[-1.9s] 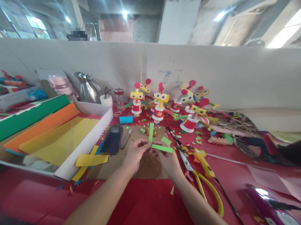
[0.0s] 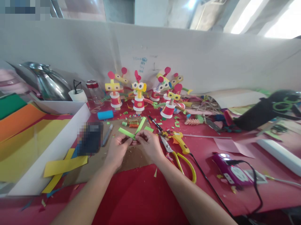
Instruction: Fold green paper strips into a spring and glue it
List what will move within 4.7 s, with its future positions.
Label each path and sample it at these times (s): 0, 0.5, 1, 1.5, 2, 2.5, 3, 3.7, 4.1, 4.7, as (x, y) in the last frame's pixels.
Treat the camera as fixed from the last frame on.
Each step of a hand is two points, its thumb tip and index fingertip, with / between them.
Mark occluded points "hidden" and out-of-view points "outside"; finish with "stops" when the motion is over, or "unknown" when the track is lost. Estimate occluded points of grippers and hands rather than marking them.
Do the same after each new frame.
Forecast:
green folded paper strips: (135, 136) (135, 134) (133, 134) (134, 135) (136, 136) (132, 143) (133, 138) (135, 135) (135, 137) (136, 137)
left hand: (137, 137)/(137, 135) (137, 136)/(137, 134) (135, 135)/(134, 133) (136, 136)/(135, 134) (126, 132)/(132, 131) (137, 147)/(138, 139) (134, 137)/(135, 132) stops
right hand: (137, 137)/(136, 138) (136, 135)/(138, 137) (134, 137)/(132, 136) (135, 136)/(132, 136) (137, 136)/(136, 137) (135, 145)/(133, 145) (135, 136)/(133, 134) (138, 135)/(137, 133) (137, 135)/(136, 136) (135, 138)/(134, 137)

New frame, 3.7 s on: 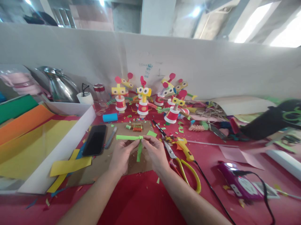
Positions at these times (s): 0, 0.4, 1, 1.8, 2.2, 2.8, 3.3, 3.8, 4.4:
green folded paper strips: (140, 139) (140, 141) (140, 142) (140, 138) (139, 138) (136, 146) (138, 141) (140, 138) (139, 140)
left hand: (140, 140)/(140, 136) (139, 141)/(138, 137) (140, 141)/(139, 136) (138, 140)/(136, 136) (139, 142)/(139, 131) (139, 148)/(139, 144) (139, 144)/(140, 136) (139, 141)/(140, 137) (136, 140)/(138, 139)
right hand: (142, 139)/(141, 137) (141, 140)/(140, 140) (139, 142)/(138, 141) (139, 141)/(138, 143) (140, 140)/(140, 144) (136, 148)/(134, 149) (139, 143)/(138, 145) (140, 140)/(139, 142) (139, 143)/(140, 136)

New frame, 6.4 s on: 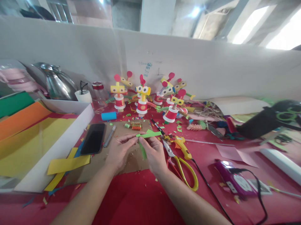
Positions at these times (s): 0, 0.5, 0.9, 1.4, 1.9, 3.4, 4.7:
green folded paper strips: (140, 137) (139, 137) (139, 137) (135, 136) (134, 135) (138, 136) (133, 138)
left hand: (138, 138)/(139, 134) (136, 137)/(140, 131) (137, 138)/(139, 133) (134, 135)/(134, 134) (133, 134)/(133, 133) (139, 139)/(140, 135) (136, 139)/(134, 141)
right hand: (141, 138)/(140, 136) (140, 139)/(139, 134) (140, 138)/(139, 134) (157, 129)/(155, 129) (139, 141)/(134, 137) (140, 138)/(140, 139) (136, 143)/(135, 143)

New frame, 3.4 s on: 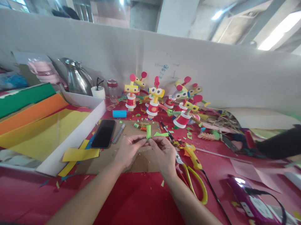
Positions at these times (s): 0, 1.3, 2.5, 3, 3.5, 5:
green folded paper strips: (149, 137) (144, 139) (144, 140) (146, 139) (148, 140) (143, 140)
left hand: (150, 140)/(151, 136) (147, 140)/(145, 141) (148, 139)/(148, 142) (148, 139)/(148, 141) (148, 140)/(146, 132) (142, 139)/(140, 139)
right hand: (151, 140)/(151, 140) (146, 144)/(145, 144) (144, 143)/(143, 142) (146, 142)/(144, 138) (148, 141)/(146, 142) (150, 150)/(147, 138)

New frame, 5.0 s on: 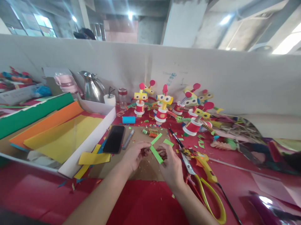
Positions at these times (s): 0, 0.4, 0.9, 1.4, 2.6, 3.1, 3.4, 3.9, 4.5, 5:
green folded paper strips: (152, 146) (154, 149) (153, 148) (154, 150) (155, 146) (154, 143) (153, 144) (155, 145) (159, 145) (159, 147)
left hand: (152, 146)/(150, 146) (155, 148)/(154, 147) (157, 146)/(155, 145) (158, 149)/(157, 147) (155, 146)/(155, 142) (154, 143)/(153, 139) (154, 143)/(153, 140) (155, 144)/(154, 141) (161, 149)/(159, 144) (160, 146)/(157, 145)
right hand: (160, 158)/(156, 145) (158, 155)/(151, 148) (159, 153)/(154, 149) (156, 149)/(154, 149) (167, 143)/(165, 146) (167, 147)/(168, 144) (161, 149)/(158, 142) (158, 154)/(156, 141) (162, 146)/(161, 149) (161, 146)/(160, 149)

